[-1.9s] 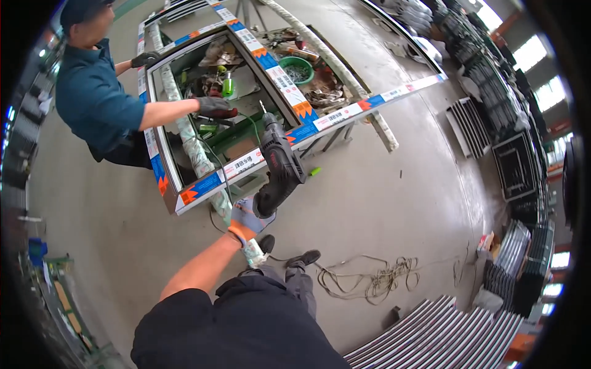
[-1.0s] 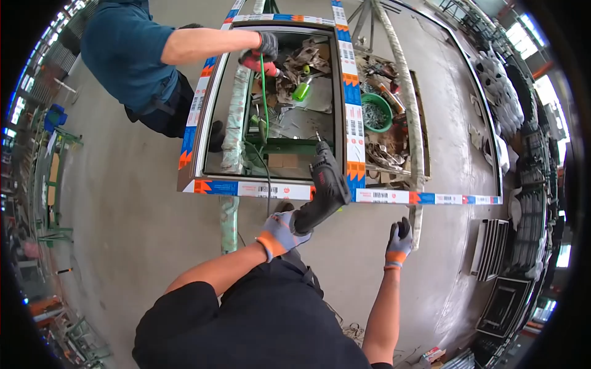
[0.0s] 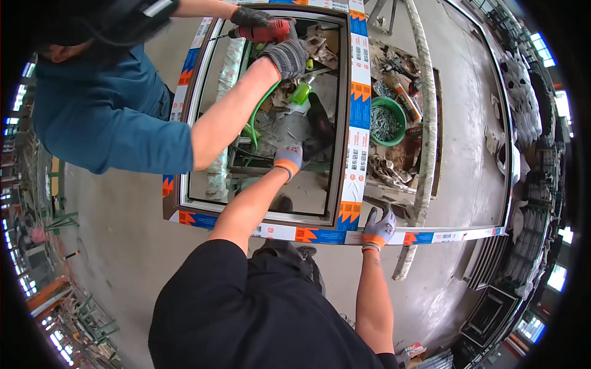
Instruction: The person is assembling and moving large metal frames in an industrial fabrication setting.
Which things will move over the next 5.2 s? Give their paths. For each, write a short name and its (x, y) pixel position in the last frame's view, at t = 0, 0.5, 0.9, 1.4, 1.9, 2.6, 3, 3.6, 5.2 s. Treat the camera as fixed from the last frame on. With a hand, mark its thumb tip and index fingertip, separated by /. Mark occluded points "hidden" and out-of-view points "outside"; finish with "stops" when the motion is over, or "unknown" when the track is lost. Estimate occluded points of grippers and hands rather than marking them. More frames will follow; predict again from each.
left hand: (297, 153)/(295, 149) (306, 152)/(298, 144) (296, 193)/(290, 180) (264, 282)/(255, 278) (268, 276)/(266, 275) (324, 267)/(318, 260) (387, 294)/(384, 288) (452, 263)/(455, 257) (481, 204)/(478, 199)
right hand: (377, 210)/(387, 207) (375, 209)/(385, 206) (365, 206)/(376, 200) (358, 205)/(365, 198) (371, 237)/(382, 227) (370, 330)/(368, 329) (378, 332)/(375, 332) (416, 308)/(414, 309) (440, 298)/(439, 300)

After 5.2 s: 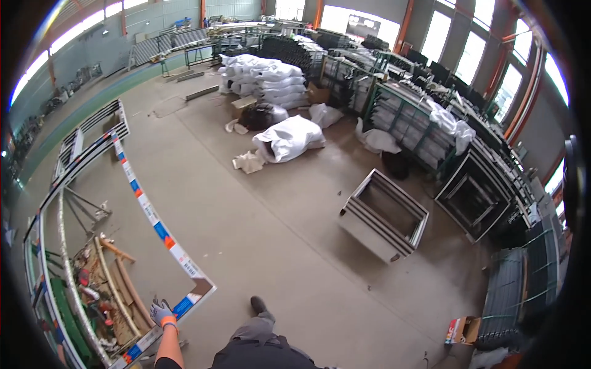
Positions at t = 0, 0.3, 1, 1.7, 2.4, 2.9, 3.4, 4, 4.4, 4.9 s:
large taped metal window frame with inner sash: (97, 258) (97, 258) (97, 258) (75, 257) (64, 272) (68, 272) (66, 271) (69, 276) (70, 279) (71, 281)
left hand: (162, 300)/(155, 301) (181, 256)/(171, 259) (182, 264)/(168, 266) (197, 267)/(192, 275) (200, 262)/(194, 273) (209, 275)/(204, 282) (206, 274)/(201, 279) stops
right hand: (322, 368)/(325, 368) (344, 350)/(341, 353) (340, 275)/(341, 281) (231, 183)/(232, 185) (136, 205)/(131, 201) (141, 214)/(142, 213) stops

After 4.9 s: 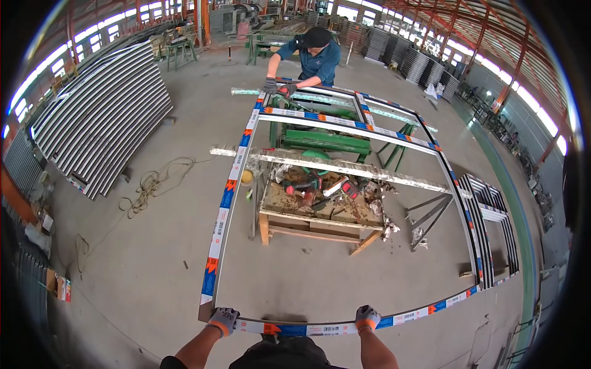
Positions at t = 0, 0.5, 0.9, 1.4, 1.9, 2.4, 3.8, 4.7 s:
large taped metal window frame with inner sash: (332, 171) (333, 172) (336, 172) (347, 177) (392, 198) (430, 218) (506, 226) (523, 233)
right hand: (362, 308)/(362, 312) (362, 309)/(362, 312) (362, 308)/(362, 312) (361, 308)/(362, 310) (364, 368)/(370, 367) outside (479, 347)/(477, 350) (492, 349)/(492, 350)

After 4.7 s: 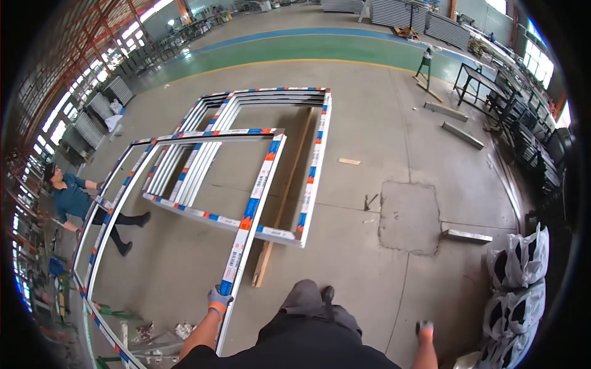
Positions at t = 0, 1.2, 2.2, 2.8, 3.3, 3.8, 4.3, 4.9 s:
large taped metal window frame with inner sash: (166, 221) (253, 112) (244, 126) (216, 152) stops
left hand: (233, 296)/(223, 290) (301, 153)/(288, 150) (308, 151)/(301, 152) (352, 201)/(352, 208) (397, 181)/(402, 183) (353, 260)/(353, 263) (398, 265)/(399, 263) outside
right hand: (417, 323)/(418, 326) (415, 155)/(415, 157) (411, 133)/(413, 138) (358, 109)/(360, 110) (301, 121)/(305, 122) (309, 182)/(309, 178) (280, 265)/(278, 264) (266, 325)/(264, 322)

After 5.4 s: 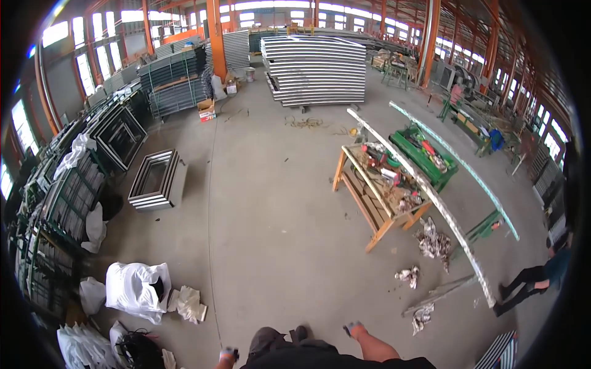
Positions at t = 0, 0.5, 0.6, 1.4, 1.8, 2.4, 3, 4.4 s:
large taped metal window frame with three openings: (314, 40) (314, 40) (314, 40) (314, 40) (314, 40) (314, 40) (314, 40) (301, 35)
left hand: (234, 342)/(236, 344) (219, 281)/(220, 285) (217, 253)/(215, 259) (232, 207)/(231, 211) (249, 114)/(247, 118) (257, 111)/(254, 114) (265, 47)/(264, 42) (271, 50)/(269, 48)
right hand: (342, 329)/(347, 331) (323, 257)/(324, 261) (319, 261)/(319, 265) (309, 140)/(308, 141) (301, 161)/(300, 163) (310, 114)/(308, 115) (291, 124)/(288, 124) (286, 89)/(290, 90)

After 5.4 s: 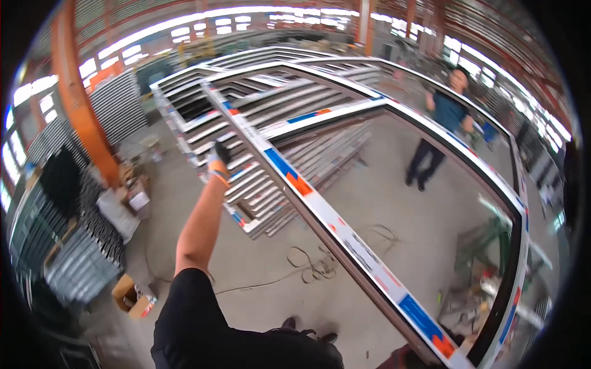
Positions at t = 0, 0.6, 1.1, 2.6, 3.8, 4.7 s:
large taped metal window frame with three openings: (379, 115) (445, 144) (450, 144) (430, 160) (424, 175) (507, 264)
left hand: (223, 147)/(230, 148) (223, 114)/(234, 118) (229, 128)/(249, 136) (301, 223)/(310, 223) (337, 238)/(334, 237) (404, 255)/(412, 246)
right hand: (451, 334)/(445, 317) outside outside/(420, 363) (327, 236)/(327, 240) (383, 278)/(377, 279) (216, 305)/(214, 299)

